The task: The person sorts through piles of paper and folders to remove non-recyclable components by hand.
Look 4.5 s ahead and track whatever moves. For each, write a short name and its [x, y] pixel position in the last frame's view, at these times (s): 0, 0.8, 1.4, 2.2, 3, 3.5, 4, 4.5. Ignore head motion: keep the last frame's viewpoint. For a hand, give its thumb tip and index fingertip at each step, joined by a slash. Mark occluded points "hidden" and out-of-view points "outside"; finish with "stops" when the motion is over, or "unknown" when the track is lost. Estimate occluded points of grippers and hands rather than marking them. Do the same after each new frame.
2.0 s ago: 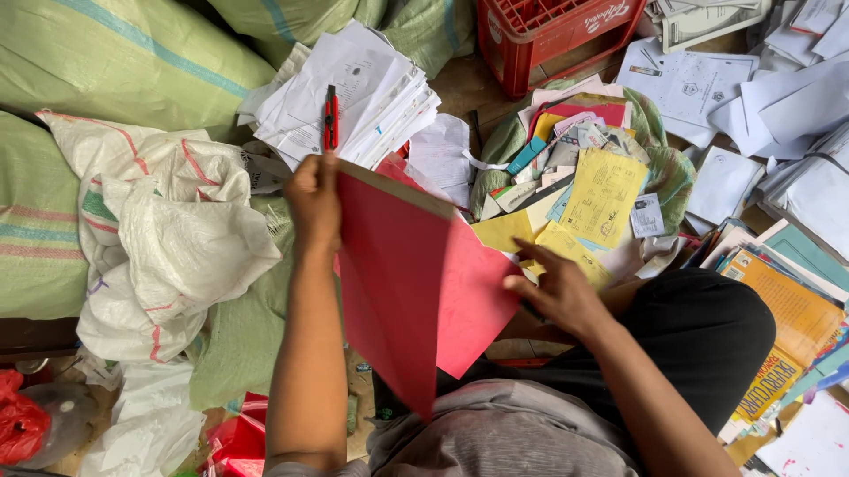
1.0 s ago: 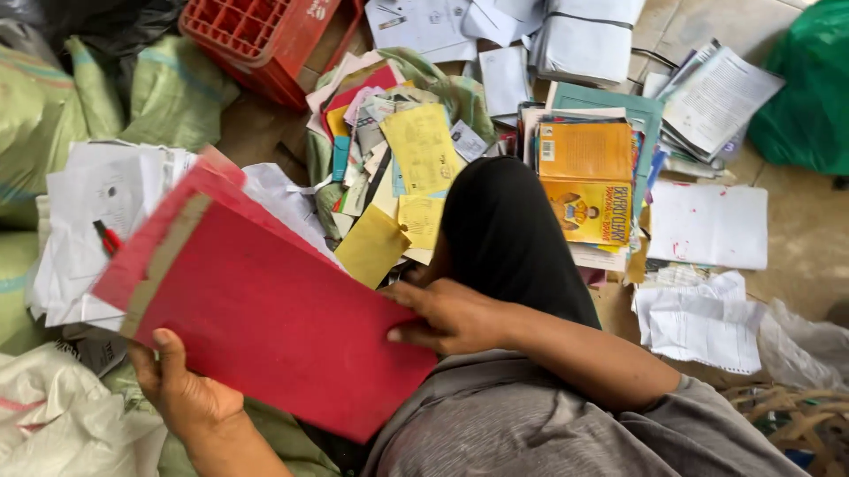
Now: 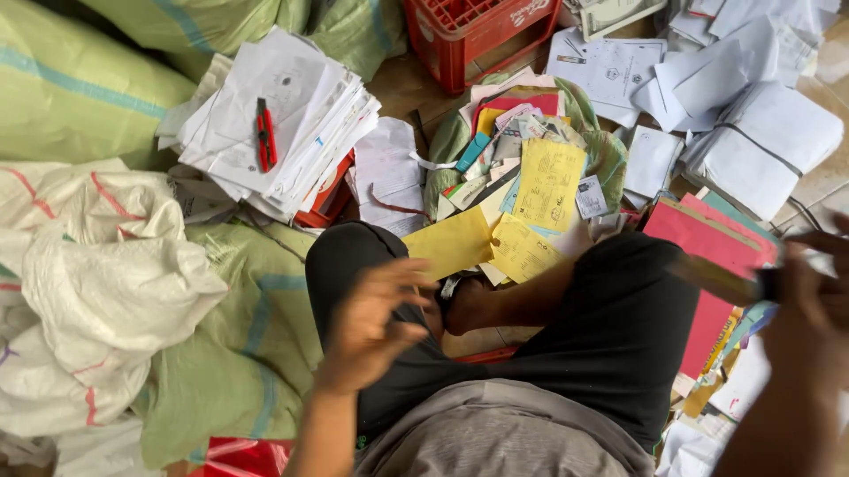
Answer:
plain yellow paper sheets: [448, 242] [448, 242] [450, 221] [467, 225] [420, 225] [423, 216] [441, 206] [385, 233]
left hand: [418, 331]/[414, 265] [178, 411]/[206, 407] [228, 416]/[161, 435] [443, 259]/[439, 239] [387, 214]/[388, 209] [389, 200]/[382, 202] [452, 231]/[443, 216] [375, 230]/[372, 225]

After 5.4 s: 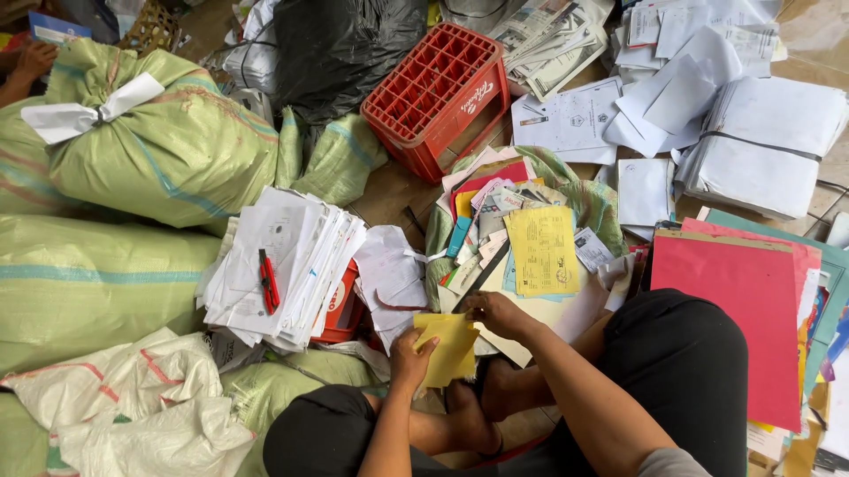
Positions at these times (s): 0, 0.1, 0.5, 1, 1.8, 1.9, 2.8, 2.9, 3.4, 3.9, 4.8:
red folder: [736, 302] [736, 302] [736, 302] [736, 302] [736, 302] [736, 302] [736, 302] [736, 302] [736, 302] [704, 312] [675, 321]
plain yellow paper sheets: [446, 347] [445, 337] [434, 321] [433, 322] [440, 325] [439, 322] [390, 323] [389, 326] [377, 348] [462, 252] [740, 316]
yellow card with handwriting: [543, 249] [543, 249] [544, 241] [519, 252] [505, 254] [505, 253] [431, 319] [426, 321] hidden hidden hidden
left hand: [438, 337]/[428, 330] [435, 333]/[428, 328] [417, 321]/[393, 306] [414, 317]/[410, 306] [422, 320]/[419, 313] [422, 319]/[418, 312] [363, 331]/[366, 310] [354, 334]/[360, 311] [356, 336]/[383, 306] [363, 332]/[399, 301] [368, 329]/[395, 312]
right hand: [470, 313]/[465, 310] [476, 298]/[477, 290] [535, 272]/[584, 248] [540, 268]/[551, 265] [522, 261]/[541, 252] [524, 256]/[531, 253] [444, 351]/[435, 293] [433, 386]/[424, 316] [438, 386]/[395, 367] [567, 298]/[547, 269] [611, 352]/[625, 326]

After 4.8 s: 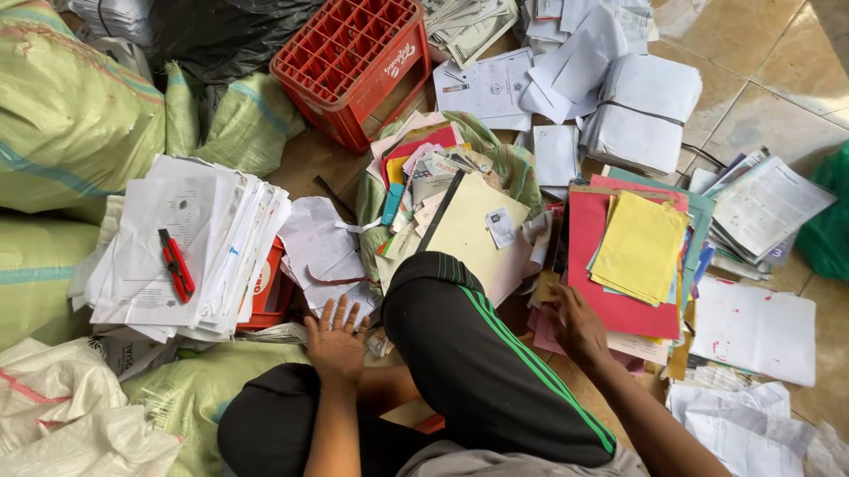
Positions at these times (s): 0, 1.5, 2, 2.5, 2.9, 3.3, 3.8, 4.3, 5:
cream folder with black spine: [475, 232] [354, 191] [375, 295] [349, 389] [346, 355] [298, 331] [313, 328] [347, 376] [336, 405]
left hand: [306, 318]/[333, 298] [302, 298]/[296, 286] [285, 325]/[283, 315] [314, 349]/[311, 369] [332, 349]/[323, 337] [304, 362]/[295, 337] [321, 362]/[311, 353] [335, 357]/[323, 346] [334, 356]/[323, 340]
right hand: [543, 308]/[554, 283] [397, 263]/[405, 229] [286, 317]/[243, 297] [319, 322]/[296, 295] [327, 331]/[307, 307] [338, 334]/[347, 333] [355, 400]/[340, 353] [348, 388]/[349, 349] [354, 366]/[349, 341]

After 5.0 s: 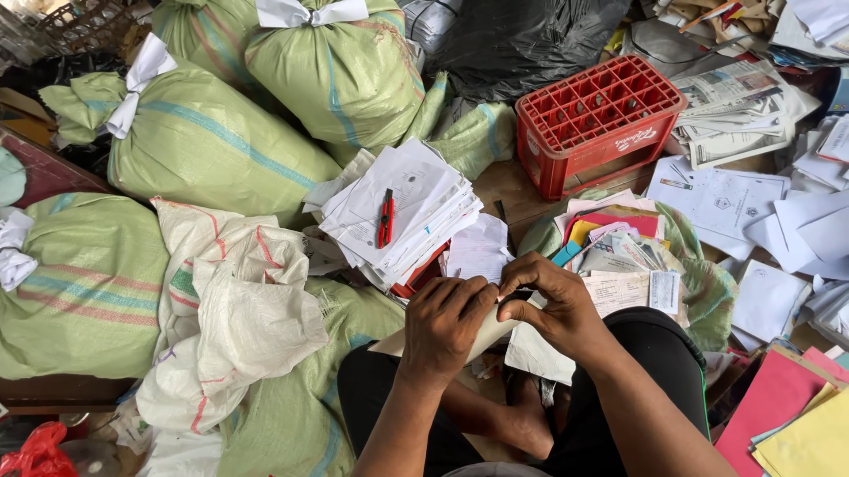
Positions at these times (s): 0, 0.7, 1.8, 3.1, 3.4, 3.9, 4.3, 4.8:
cream folder with black spine: [471, 334] [472, 338] [472, 329] [486, 316] [478, 325] [483, 333] [487, 358] [500, 322]
left hand: [490, 299]/[492, 282] [492, 303]/[496, 293] [489, 298]/[493, 289] [483, 287]/[490, 284] [479, 286]/[484, 286] [474, 288]/[480, 283] [508, 304]/[488, 285] [494, 293]/[483, 289]
right hand: [498, 315]/[504, 295] [502, 321]/[510, 302] [502, 314]/[512, 298] [515, 286]/[518, 287] [515, 281]/[517, 282] [521, 280]/[520, 281] [511, 284]/[514, 284] [506, 305]/[506, 271]

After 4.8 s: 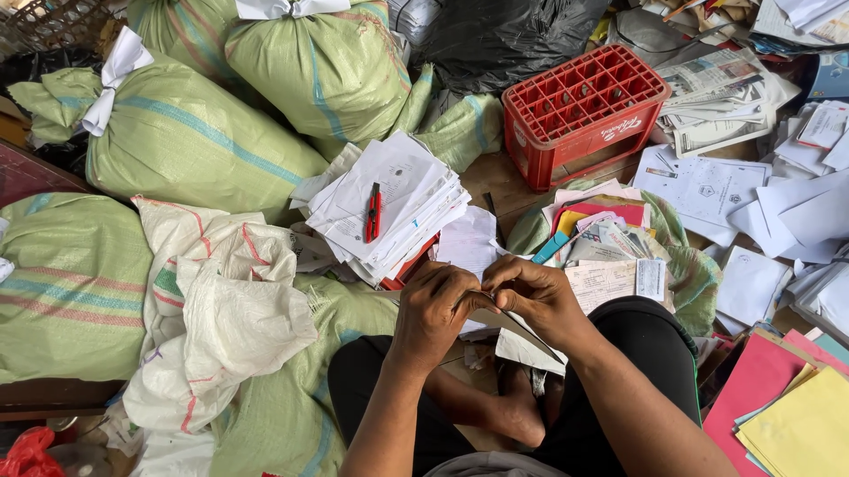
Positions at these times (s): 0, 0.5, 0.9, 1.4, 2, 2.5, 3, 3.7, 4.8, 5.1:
cream folder with black spine: [491, 318] [475, 364] [475, 366] [469, 337] [470, 339] [489, 293] [481, 327] [485, 340] [490, 303] [492, 312]
left hand: [484, 289]/[473, 285] [492, 284]/[487, 273] [491, 288]/[484, 284] [470, 255]/[464, 256] [492, 280]/[481, 264] [486, 271]/[474, 262] [492, 265]/[476, 254] [481, 250]/[476, 250] [479, 270]/[493, 258] [481, 270]/[489, 264]
right hand: [497, 301]/[496, 267] [501, 273]/[499, 275] [501, 274]/[503, 278] [494, 263]/[494, 251] [502, 272]/[502, 265] [499, 274]/[504, 269] [504, 261]/[502, 249] [514, 256]/[526, 243] [514, 268]/[500, 251] [508, 280]/[500, 271]

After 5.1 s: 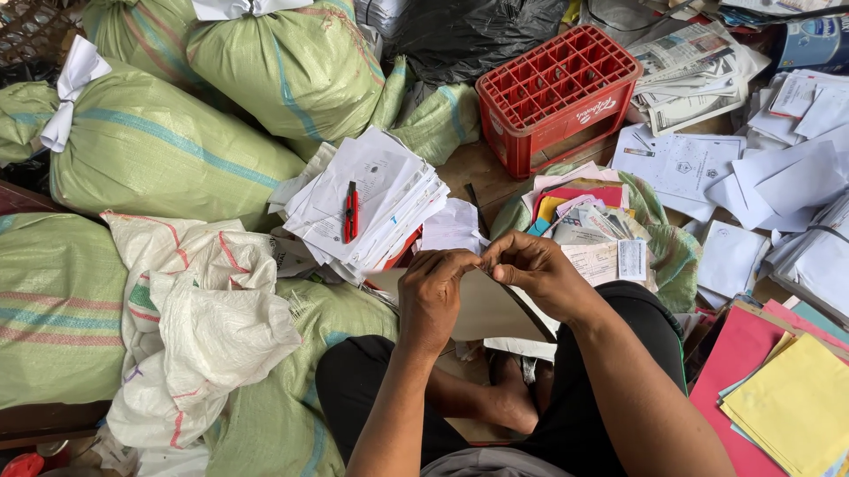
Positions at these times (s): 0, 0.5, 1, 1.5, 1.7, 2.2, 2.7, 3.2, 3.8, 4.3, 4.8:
cream folder with black spine: [480, 305] [484, 304] [477, 307] [485, 284] [484, 285] [483, 294] [481, 282] [486, 310] [462, 298] [467, 293] [457, 274]
left hand: [466, 263]/[473, 256] [483, 277]/[474, 257] [471, 267]/[476, 259] [470, 270]/[466, 262] [469, 269]/[464, 266] [471, 268]/[463, 267] [462, 265]/[467, 260] [459, 272]/[465, 263] [486, 313]/[468, 271] [467, 294]/[465, 277] [465, 291]/[468, 281]
right hand: [494, 271]/[486, 263] [483, 272]/[484, 271] [496, 265]/[504, 261] [489, 275]/[490, 265] [484, 281]/[486, 267] [485, 284]/[480, 266] [482, 279]/[488, 276] [495, 273]/[496, 268] [477, 292]/[481, 286] [473, 297]/[479, 283] [476, 297]/[482, 290]

